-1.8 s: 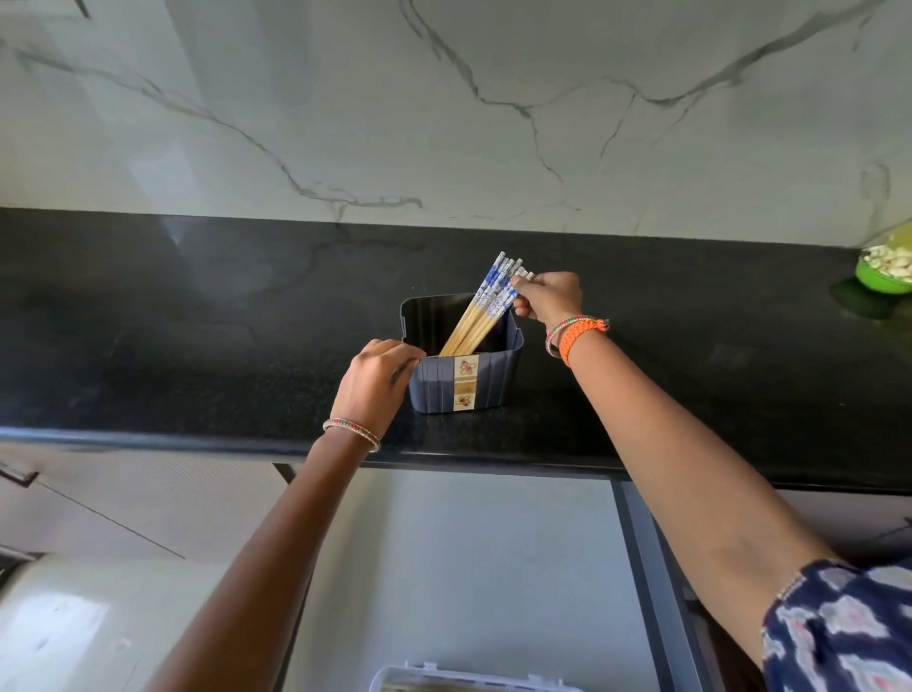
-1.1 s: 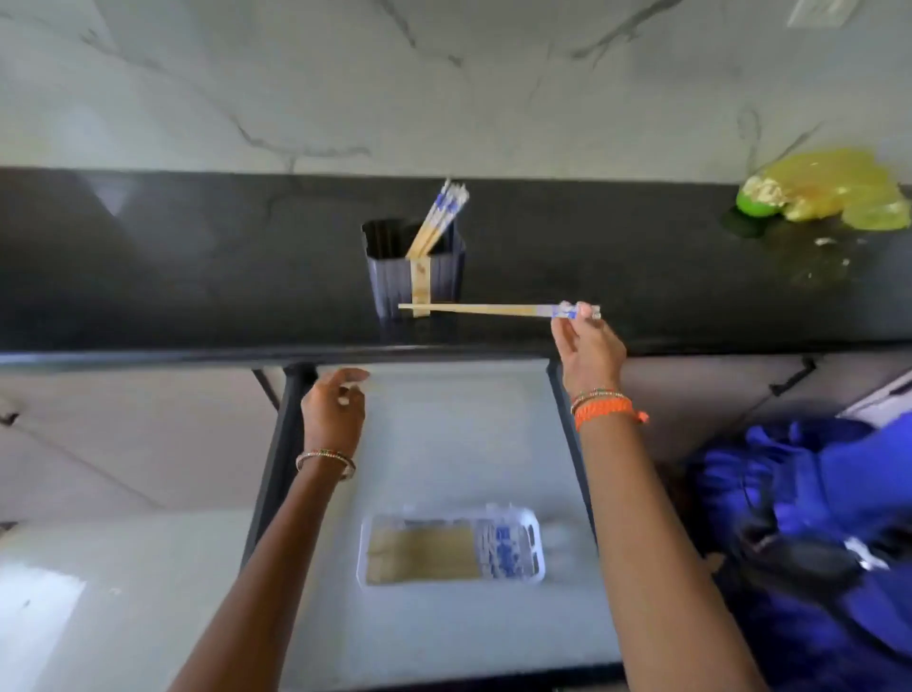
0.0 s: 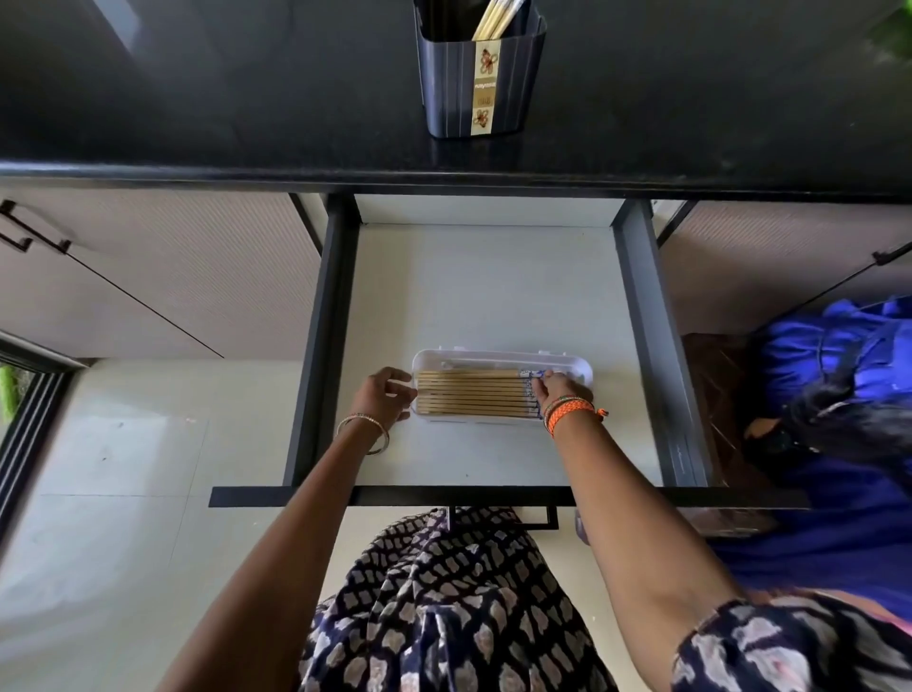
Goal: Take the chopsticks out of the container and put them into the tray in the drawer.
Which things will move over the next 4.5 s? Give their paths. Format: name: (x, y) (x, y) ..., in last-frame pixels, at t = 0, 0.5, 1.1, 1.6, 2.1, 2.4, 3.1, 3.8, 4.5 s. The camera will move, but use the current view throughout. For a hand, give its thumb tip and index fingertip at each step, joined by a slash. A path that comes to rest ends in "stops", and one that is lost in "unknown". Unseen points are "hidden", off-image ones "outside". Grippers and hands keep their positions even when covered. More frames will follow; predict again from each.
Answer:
wooden chopsticks with blue-white tops: hidden hidden hidden (507, 6) outside (572, 129) (492, 388) hidden hidden
left hand: (413, 397)/(408, 385) (414, 340)/(421, 325) (486, 49)/outside (468, 40)/(452, 30) (456, 50)/(444, 26) (421, 265)/(423, 249) (414, 390)/(409, 390) (412, 379)/(408, 374) (437, 35)/(443, 27)
right hand: (549, 376)/(557, 369) (522, 340)/(525, 329) outside outside outside (665, 120)/(671, 109) (556, 389)/(545, 380) (555, 366)/(544, 360) outside/(542, 5)

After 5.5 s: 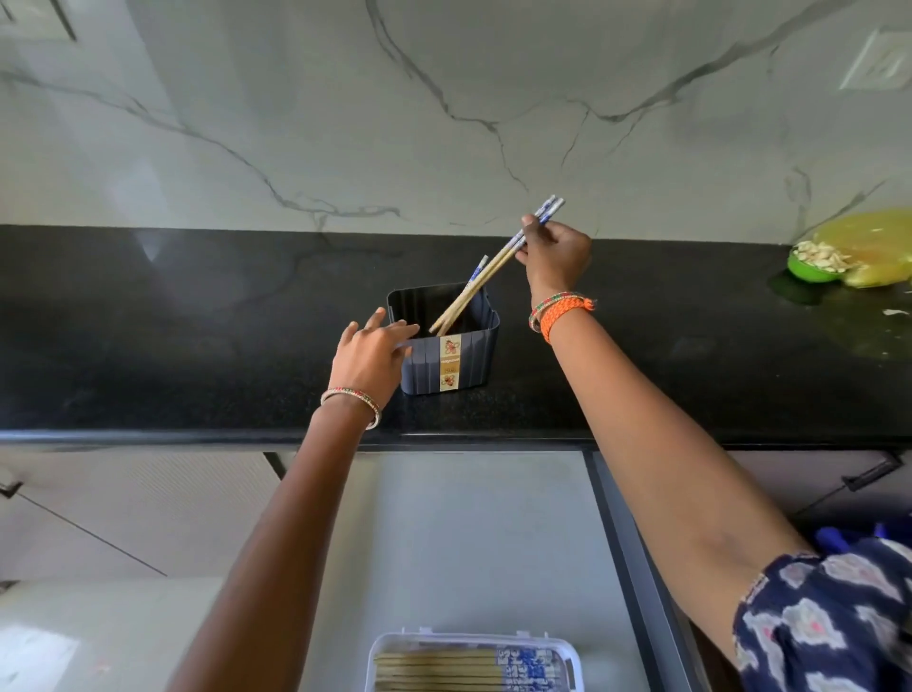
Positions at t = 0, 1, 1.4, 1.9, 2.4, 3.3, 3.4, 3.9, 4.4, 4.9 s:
wooden chopsticks with blue-white tops: (496, 265) (500, 671) outside hidden hidden hidden hidden hidden hidden hidden
wooden chopsticks with blue-white tops: (465, 293) (465, 293) (465, 293) (465, 293) (464, 301) (503, 446) (499, 556) (472, 669) hidden hidden
left hand: (399, 342)/(413, 320) outside/(364, 673) outside/(365, 688) (399, 475)/(412, 443) (403, 336)/(410, 326) (344, 497)/(359, 491) (330, 571)/(337, 552) outside/(364, 673) outside/(365, 688) outside
right hand: (526, 220)/(520, 234) (566, 646)/(559, 670) outside/(539, 678) (514, 459)/(503, 462) (479, 266)/(483, 253) (596, 462)/(603, 459) (586, 570)/(590, 562) (565, 690)/(551, 671) (513, 682)/(495, 638) outside/(477, 628)

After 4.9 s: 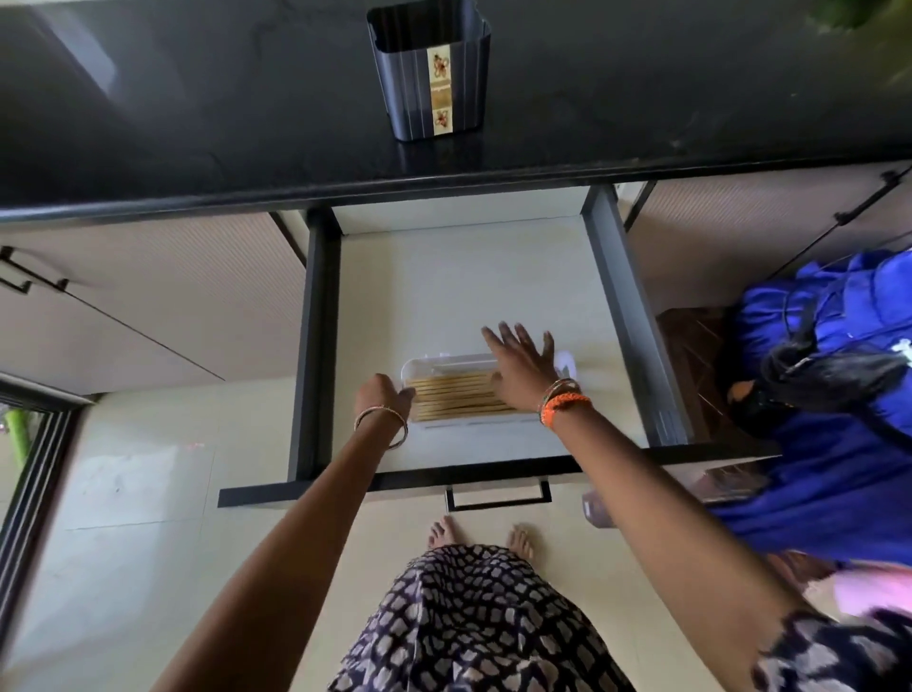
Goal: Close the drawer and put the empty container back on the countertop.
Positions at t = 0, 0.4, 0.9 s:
kitchen drawer with black handle: (477, 342) (476, 332) (465, 241)
left hand: (409, 391)/(397, 393) (453, 471)/(465, 445) (437, 318)/(443, 311)
right hand: (496, 376)/(485, 331) (565, 467)/(532, 438) (533, 314)/(514, 296)

